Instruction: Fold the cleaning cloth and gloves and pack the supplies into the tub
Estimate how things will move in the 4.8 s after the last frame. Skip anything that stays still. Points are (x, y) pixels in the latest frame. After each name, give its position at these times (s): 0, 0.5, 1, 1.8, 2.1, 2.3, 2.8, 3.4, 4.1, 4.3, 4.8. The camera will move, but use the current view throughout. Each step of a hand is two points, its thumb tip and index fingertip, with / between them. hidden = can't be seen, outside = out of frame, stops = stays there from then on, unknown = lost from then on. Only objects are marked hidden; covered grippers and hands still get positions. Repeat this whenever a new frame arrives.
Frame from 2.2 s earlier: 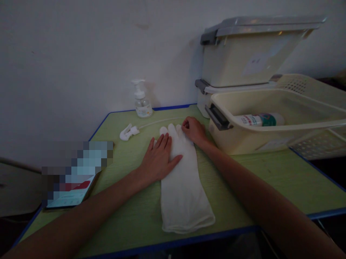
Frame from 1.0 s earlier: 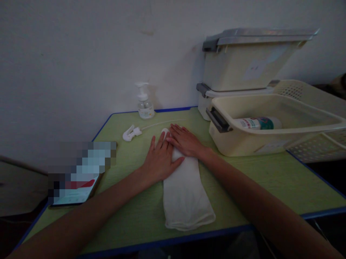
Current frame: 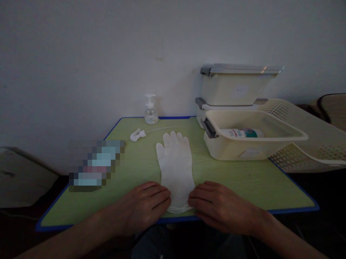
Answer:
left hand: (165, 212)/(169, 207) (159, 142)/(156, 144) (159, 145)/(156, 138) (163, 156)/(166, 156) (161, 162)/(167, 164) (164, 159)/(166, 160) (161, 152)/(157, 153) (162, 155)/(164, 154) (160, 159)/(166, 153) stops
right hand: (196, 212)/(188, 208) (174, 165)/(168, 163) (170, 163)/(165, 162) (176, 159)/(169, 159) (178, 158)/(170, 158) (178, 158)/(171, 159) (175, 161)/(166, 160) (175, 157)/(168, 145) (175, 160)/(173, 162) stops

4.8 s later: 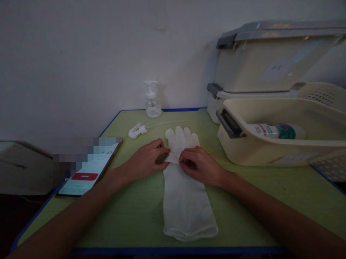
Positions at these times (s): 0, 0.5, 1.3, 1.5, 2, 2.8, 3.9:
left hand: (166, 161)/(171, 153) (170, 156)/(170, 154) (170, 156)/(169, 153) (169, 156)/(169, 153) (172, 157)/(177, 157) (173, 159)/(177, 160) (172, 158)/(178, 159)
right hand: (183, 164)/(181, 166) (185, 163)/(183, 166) (187, 160)/(183, 161) (186, 159)/(182, 158) (185, 158)/(181, 159) (178, 193)/(180, 192) (186, 228)/(178, 227)

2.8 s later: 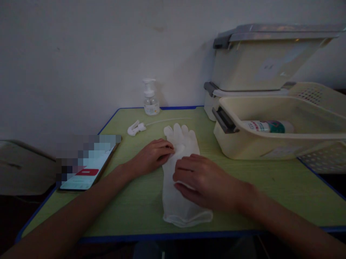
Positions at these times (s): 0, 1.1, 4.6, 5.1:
white rubber gloves: (183, 174) (183, 173) (197, 197) (197, 197)
left hand: (171, 154)/(175, 155) (171, 153)/(176, 155) (177, 168)/(182, 161) (179, 170)/(183, 171)
right hand: (176, 184)/(178, 184) (184, 215)/(176, 215) unknown

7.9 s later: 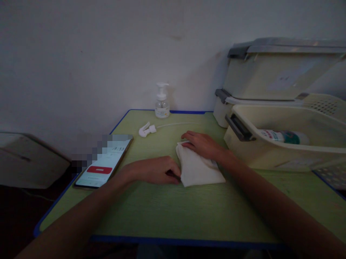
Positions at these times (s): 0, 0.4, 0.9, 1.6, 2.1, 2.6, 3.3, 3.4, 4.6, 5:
left hand: (180, 183)/(173, 191) (186, 154)/(187, 158) (197, 174)/(195, 178) (198, 183)/(208, 170) (199, 186)/(211, 176) (199, 186)/(211, 176) (199, 186)/(211, 175) (198, 186)/(210, 174) (201, 201)/(211, 176) (202, 203)/(212, 177)
right hand: (183, 144)/(183, 141) (184, 144)/(183, 141) (191, 143)/(186, 134) (193, 141)/(187, 135) (193, 139)/(187, 135) (192, 139)/(188, 138) (190, 140)/(189, 141) (192, 140)/(189, 141) (184, 141)/(182, 136) (187, 138)/(182, 126)

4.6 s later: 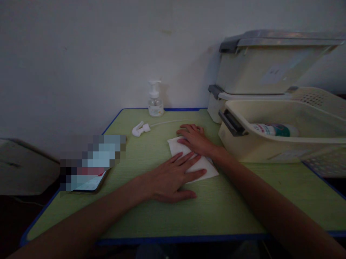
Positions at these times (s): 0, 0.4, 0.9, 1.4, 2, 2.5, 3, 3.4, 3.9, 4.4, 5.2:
white rubber gloves: (192, 158) (192, 158) (192, 158) (192, 158) (191, 157) (200, 152) (208, 195) (190, 169) stops
left hand: (196, 198)/(206, 172) (197, 199)/(207, 172) (196, 200)/(207, 172) (197, 200)/(206, 171) (189, 180)/(190, 174) (184, 150)/(188, 147) (185, 154)/(184, 150) (173, 148)/(175, 149) (185, 158)/(189, 155) (177, 155)/(186, 153) (195, 186)/(204, 167)
right hand: (179, 139)/(176, 134) (181, 135)/(176, 124) (176, 160)/(173, 142) (211, 178)/(202, 167) (212, 170)/(209, 172) (217, 157)/(211, 154) (221, 154)/(216, 158) (196, 148)/(190, 149) (199, 149)/(197, 141) (201, 156)/(201, 149) (212, 169)/(205, 165)

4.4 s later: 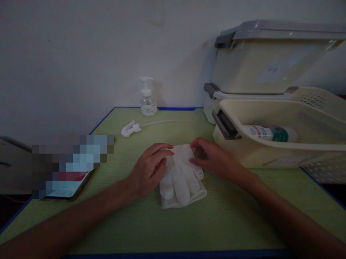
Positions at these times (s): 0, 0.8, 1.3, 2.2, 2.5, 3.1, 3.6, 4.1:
left hand: (165, 158)/(175, 156) (183, 192)/(194, 172) (183, 193)/(193, 172) (183, 193)/(193, 172) (183, 197)/(190, 168) (178, 171)/(184, 157) (180, 171)/(187, 154) (181, 172)/(187, 155)
right hand: (192, 159)/(192, 152) (202, 174)/(196, 169) (205, 160)/(201, 162) (190, 150)/(183, 148) (187, 153)/(179, 145) (185, 153)/(179, 143) (187, 151)/(186, 139) (186, 153)/(183, 147)

